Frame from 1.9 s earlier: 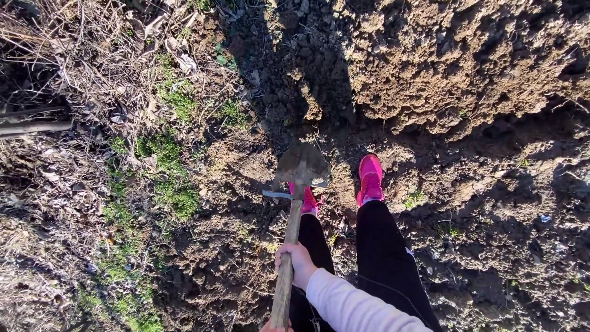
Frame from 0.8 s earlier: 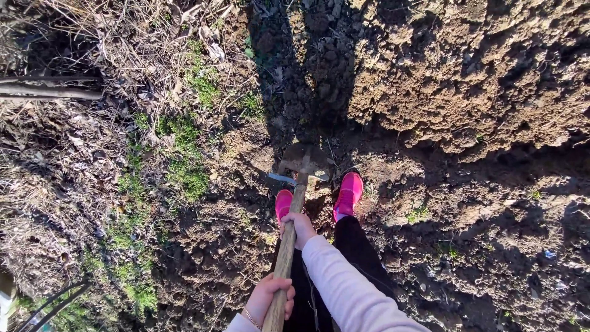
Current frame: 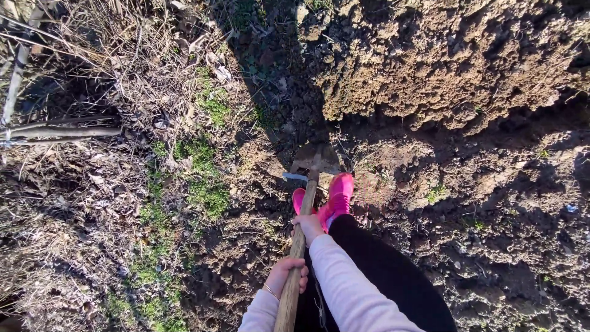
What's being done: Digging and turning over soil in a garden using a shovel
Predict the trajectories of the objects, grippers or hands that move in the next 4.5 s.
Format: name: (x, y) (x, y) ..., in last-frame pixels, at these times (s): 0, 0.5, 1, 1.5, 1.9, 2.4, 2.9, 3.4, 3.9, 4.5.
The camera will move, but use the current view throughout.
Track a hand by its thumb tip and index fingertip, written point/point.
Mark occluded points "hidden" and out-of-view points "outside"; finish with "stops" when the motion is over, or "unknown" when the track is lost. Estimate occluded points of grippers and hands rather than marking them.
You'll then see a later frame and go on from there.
wooden-handled metal shovel: (307, 205) (310, 193) (313, 186) (311, 187) (311, 185) (322, 184) (321, 177) (320, 179) (304, 193) (279, 232)
left hand: (305, 262)/(303, 263) (313, 229)/(312, 232) (321, 218)/(315, 215) (305, 242)/(300, 234) (303, 253)/(293, 246) (309, 263)/(303, 258) (321, 277)/(320, 269) (323, 279)/(330, 275) unknown
right hand: (294, 221)/(297, 219) (299, 203)/(304, 202) (299, 199)/(310, 196) (301, 200)/(311, 197) (302, 185)/(305, 185) (308, 194)/(314, 191) (307, 200)/(313, 197) (309, 203)/(317, 196) (294, 217)/(298, 215) (270, 260)/(277, 254)

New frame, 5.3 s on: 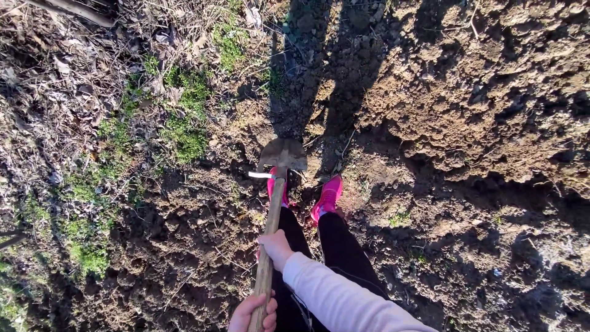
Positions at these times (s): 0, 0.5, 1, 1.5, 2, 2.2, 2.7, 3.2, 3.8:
wooden-handled metal shovel: (274, 212) (278, 213) (275, 200) (273, 209) (268, 200) (267, 197) (272, 192) (285, 178) (272, 171)
left hand: (265, 295)/(274, 293) (279, 281)/(279, 287) (277, 254)/(276, 262) (285, 259)/(276, 254) (261, 288)/(254, 278) (257, 283)/(251, 274) (259, 286)/(251, 280) (259, 286)/(260, 275) (259, 288)/(260, 278)
right hand: (259, 238)/(267, 235) (269, 230)/(277, 227) (269, 221)/(275, 221) (269, 226)/(278, 225) (258, 234)/(267, 230) (256, 225)/(264, 221) (260, 197)/(264, 196) (272, 190)/(280, 186) (264, 189)/(270, 184)

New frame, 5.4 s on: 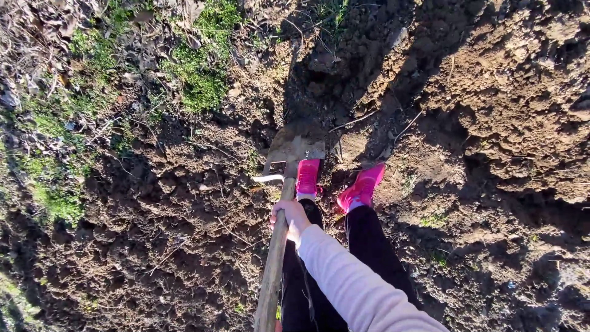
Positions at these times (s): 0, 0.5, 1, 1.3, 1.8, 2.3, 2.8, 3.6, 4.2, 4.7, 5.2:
wooden-handled metal shovel: (287, 196) (289, 226) (295, 253) (293, 248) (286, 222) (290, 228) (284, 209) (300, 191) (308, 186) (331, 185) (306, 171)
right hand: (274, 212)/(280, 205) (272, 243)/(290, 230) (309, 229)/(321, 200) (344, 200)/(358, 185) (336, 158)/(350, 142) (343, 187)/(349, 171) (277, 221)/(283, 223) (291, 202)/(297, 196) (298, 205)/(302, 200) (315, 208)/(327, 201) (298, 191)/(307, 180)

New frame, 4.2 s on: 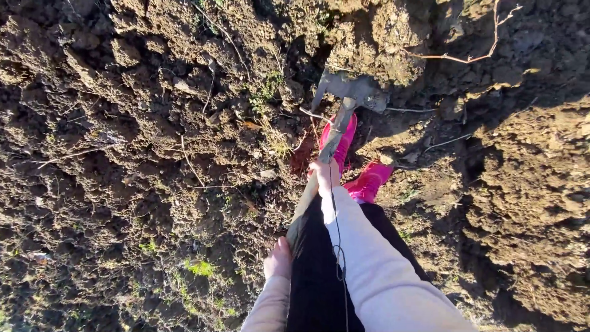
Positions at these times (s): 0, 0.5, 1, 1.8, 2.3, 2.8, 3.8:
wooden-handled metal shovel: (329, 148) (381, 163) (368, 133) (360, 126) (358, 138) (405, 203) (391, 208)
left hand: (293, 252)/(286, 248) (295, 266)/(291, 259) (318, 273)/(316, 257) (313, 296)/(309, 283) (318, 308)/(317, 277) outside (381, 284)/(370, 281)
right hand: (312, 165)/(317, 161) (347, 180)/(363, 179) (346, 153)/(359, 144) (335, 167)/(348, 158) (336, 156)/(349, 145) (373, 215)/(379, 212) (380, 180)/(381, 182)

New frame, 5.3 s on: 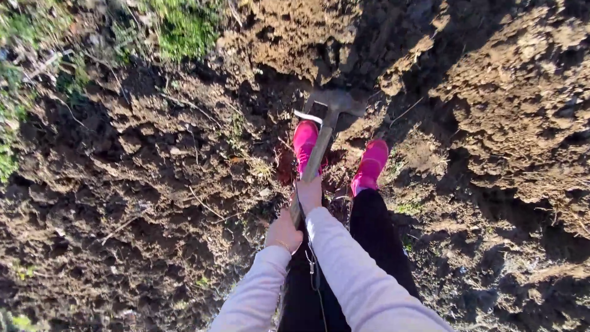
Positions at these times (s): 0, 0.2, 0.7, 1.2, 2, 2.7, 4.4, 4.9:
wooden-handled metal shovel: (313, 164) (314, 160) (319, 160) (353, 145) (343, 133) (329, 177) (380, 232) (377, 250)
left hand: (300, 232)/(288, 219) (296, 232)/(285, 219) (295, 234)/(288, 226) (309, 243)/(305, 230) (328, 258)/(323, 250) (340, 309)/(333, 292) unknown
right hand: (296, 181)/(305, 179) (294, 178)/(309, 168) (309, 161)/(317, 157) (327, 163)/(344, 159) (322, 163)/(336, 147) (312, 195)/(324, 185) (374, 224)/(386, 217) (361, 246)/(359, 253)

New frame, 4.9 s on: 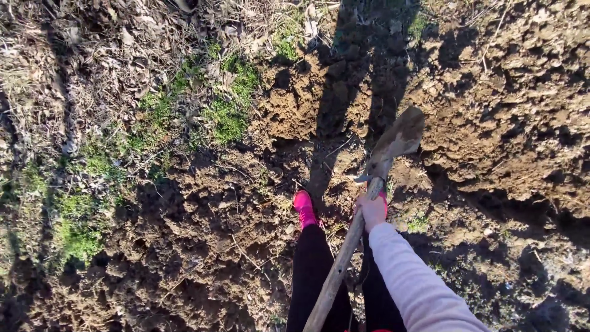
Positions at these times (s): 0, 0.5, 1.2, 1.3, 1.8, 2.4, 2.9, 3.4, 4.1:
wooden-handled metal shovel: (368, 201) (368, 211) (329, 219) (325, 219) (326, 208) (330, 189) (325, 182) (315, 191) (330, 186)
right hand: (357, 202)/(357, 208) (356, 217)/(362, 212) (320, 222)/(322, 223) (317, 217)/(319, 216) (319, 205)/(322, 205) (322, 189)/(323, 195) (317, 188)/(320, 191) (306, 191)/(311, 192) (323, 186)/(331, 184)

